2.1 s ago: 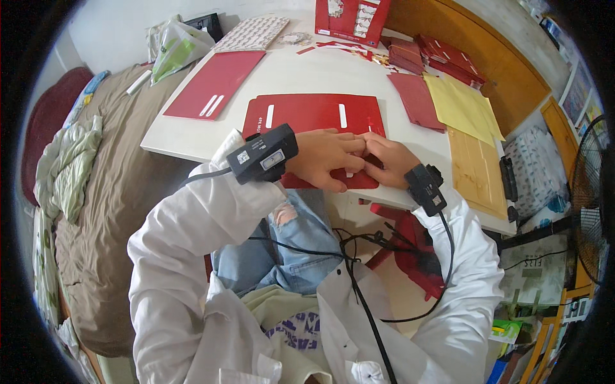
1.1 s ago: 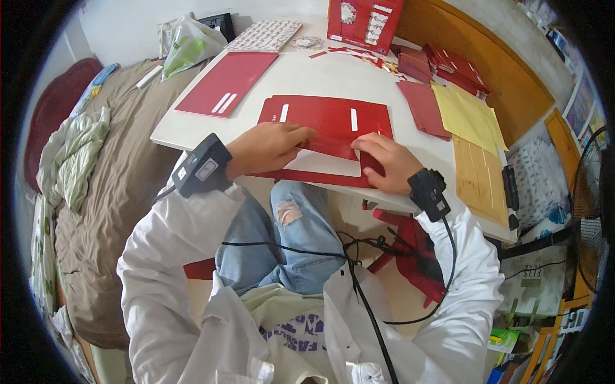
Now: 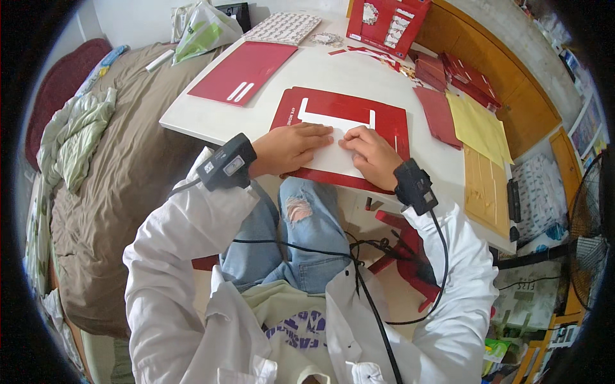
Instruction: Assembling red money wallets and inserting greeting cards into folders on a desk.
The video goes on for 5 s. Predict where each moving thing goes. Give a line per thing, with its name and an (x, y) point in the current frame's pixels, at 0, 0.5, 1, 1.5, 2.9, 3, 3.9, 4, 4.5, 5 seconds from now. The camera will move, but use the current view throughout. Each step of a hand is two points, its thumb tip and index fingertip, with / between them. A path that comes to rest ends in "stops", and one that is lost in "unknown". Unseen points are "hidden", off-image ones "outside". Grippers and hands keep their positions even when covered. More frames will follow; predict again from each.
red die-cut cardboard display sheet: (337, 138) (336, 137) (337, 138) (335, 131) (332, 134) (332, 134) (314, 147) (319, 154) (325, 153) (324, 150)
left hand: (311, 151)/(330, 138) (317, 133)/(336, 109) (316, 140)/(327, 125) (314, 154)/(334, 139) (320, 148)/(317, 144) (321, 147)/(319, 143) (323, 197)/(337, 170) (329, 200)/(347, 174) (304, 192)/(320, 178) (296, 165)/(317, 158)
right hand: (359, 155)/(344, 145) (357, 137)/(354, 111) (353, 142)/(345, 122) (349, 145)/(341, 123) (350, 146)/(345, 138) (349, 147)/(344, 138) (343, 162)/(349, 148) (342, 154)/(353, 142) (354, 122)/(359, 110) (362, 156)/(362, 143)

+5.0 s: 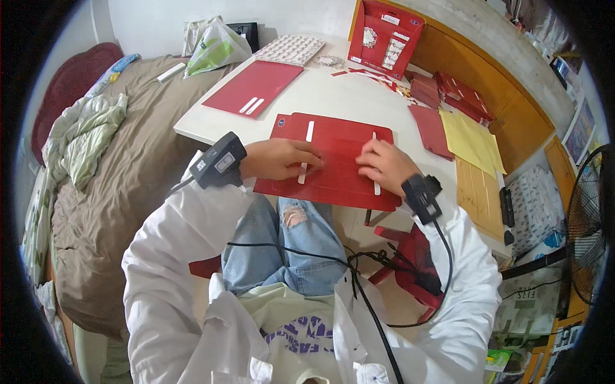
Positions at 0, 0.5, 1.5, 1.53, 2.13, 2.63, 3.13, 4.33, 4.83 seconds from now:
left hand: (303, 171)/(322, 167) (298, 176)/(317, 168) (322, 176)/(329, 166) (323, 175)/(329, 165) (328, 156)/(333, 151) (325, 182)/(338, 164) (327, 167)/(336, 151) (326, 175)/(339, 157) (333, 200)/(334, 159)
right hand: (362, 166)/(363, 154) (384, 188)/(378, 178) (368, 182)/(364, 170) (369, 180)/(364, 168) (359, 156)/(354, 153) (354, 185)/(351, 162) (358, 169)/(352, 151) (356, 171)/(351, 160) (348, 186)/(350, 162)

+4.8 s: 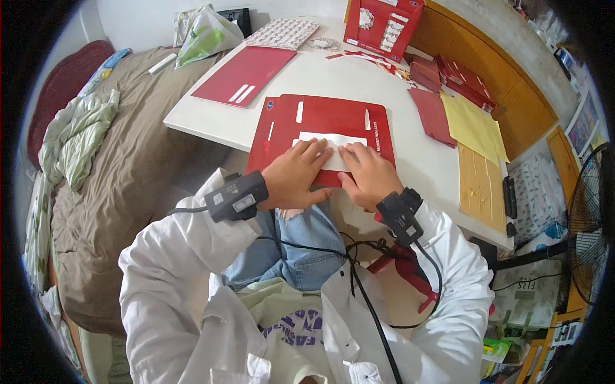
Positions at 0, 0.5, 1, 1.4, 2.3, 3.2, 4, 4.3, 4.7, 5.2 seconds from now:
left hand: (328, 190)/(328, 147) (335, 185)/(336, 145) (318, 142)/(329, 126) (312, 136)/(324, 122) (309, 163)/(323, 145) (316, 168)/(319, 156) (321, 162)/(325, 114) (321, 151)/(328, 120) (326, 149)/(327, 128) (328, 153)/(336, 122)
right hand: (343, 175)/(344, 149) (345, 168)/(346, 150) (352, 149)/(348, 128) (357, 134)/(351, 119) (346, 161)/(336, 145) (352, 165)/(348, 148) (340, 163)/(339, 118) (340, 152)/(336, 118) (337, 149)/(339, 125) (332, 148)/(331, 109)

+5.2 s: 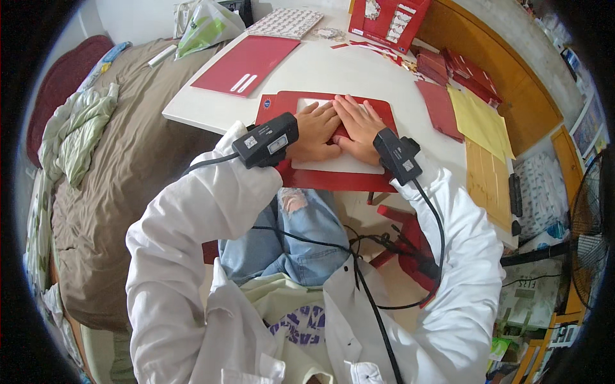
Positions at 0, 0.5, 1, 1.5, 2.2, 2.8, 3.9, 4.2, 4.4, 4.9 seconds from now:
red die-cut cardboard display sheet: (329, 137) (360, 142) (341, 127) (339, 113) (336, 116) (350, 109) (341, 113) (337, 117) (334, 117) (336, 103)
left hand: (333, 146)/(342, 114) (333, 123)/(346, 116) (316, 157)/(321, 142) (334, 152)/(344, 138) (332, 149)/(337, 137) (309, 141)/(323, 125) (326, 140)/(337, 123) (324, 148)/(333, 132) (323, 144)/(331, 129) (309, 123)/(326, 113)
right hand: (338, 141)/(337, 101) (362, 114)/(356, 102) (351, 141)/(346, 125) (361, 154)/(358, 134) (351, 145)/(346, 135) (356, 150)/(351, 138) (364, 151)/(354, 126) (362, 157)/(356, 134) (361, 152)/(357, 130) (372, 133)/(370, 113)

